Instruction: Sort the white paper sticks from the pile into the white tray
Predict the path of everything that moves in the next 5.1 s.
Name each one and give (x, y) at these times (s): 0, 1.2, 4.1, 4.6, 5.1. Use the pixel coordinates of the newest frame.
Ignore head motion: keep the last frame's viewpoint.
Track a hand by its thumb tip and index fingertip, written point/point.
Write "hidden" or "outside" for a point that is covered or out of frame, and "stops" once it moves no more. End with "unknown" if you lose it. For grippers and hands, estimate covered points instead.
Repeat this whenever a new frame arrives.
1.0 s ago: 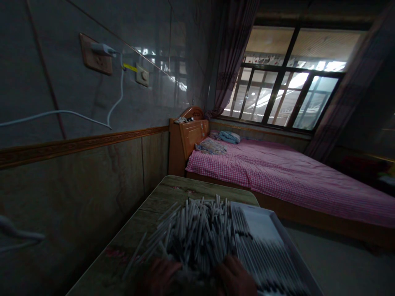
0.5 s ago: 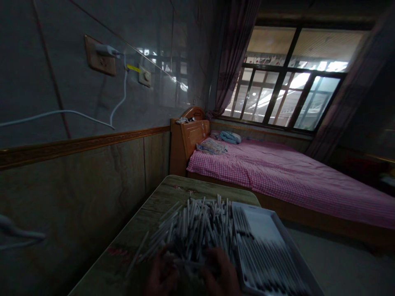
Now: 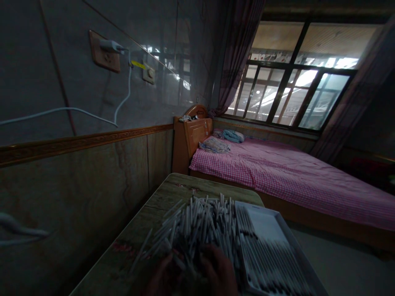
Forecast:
small bunch of white paper sticks: (180, 262) (182, 259) hidden hidden (190, 262)
right hand: (202, 264)/(196, 257) (198, 267)/(198, 267) unknown

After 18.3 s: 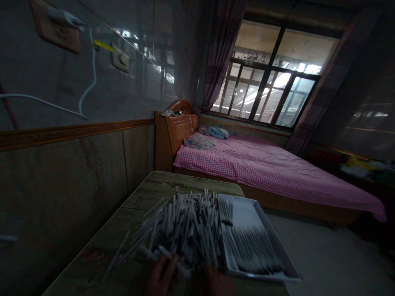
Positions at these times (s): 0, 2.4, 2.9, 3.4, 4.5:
white paper stick: (174, 260) (163, 254) (176, 266) (170, 251) (169, 247)
left hand: (176, 259)/(177, 259) (166, 249)/(162, 250) (175, 261)/(175, 261) (171, 248)/(165, 246) (172, 246)/(168, 244)

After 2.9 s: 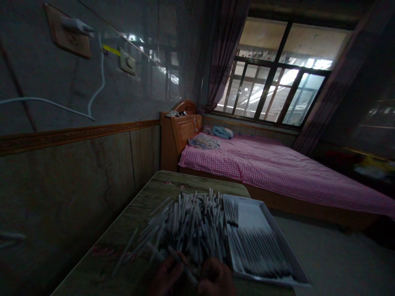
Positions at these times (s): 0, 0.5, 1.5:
white paper stick: (182, 265) (176, 250) (176, 246)
left hand: (182, 261)/(182, 260) (177, 247)/(172, 245) (178, 245)/(174, 243)
right hand: (200, 288)/(207, 284) (203, 241)/(197, 242) unknown

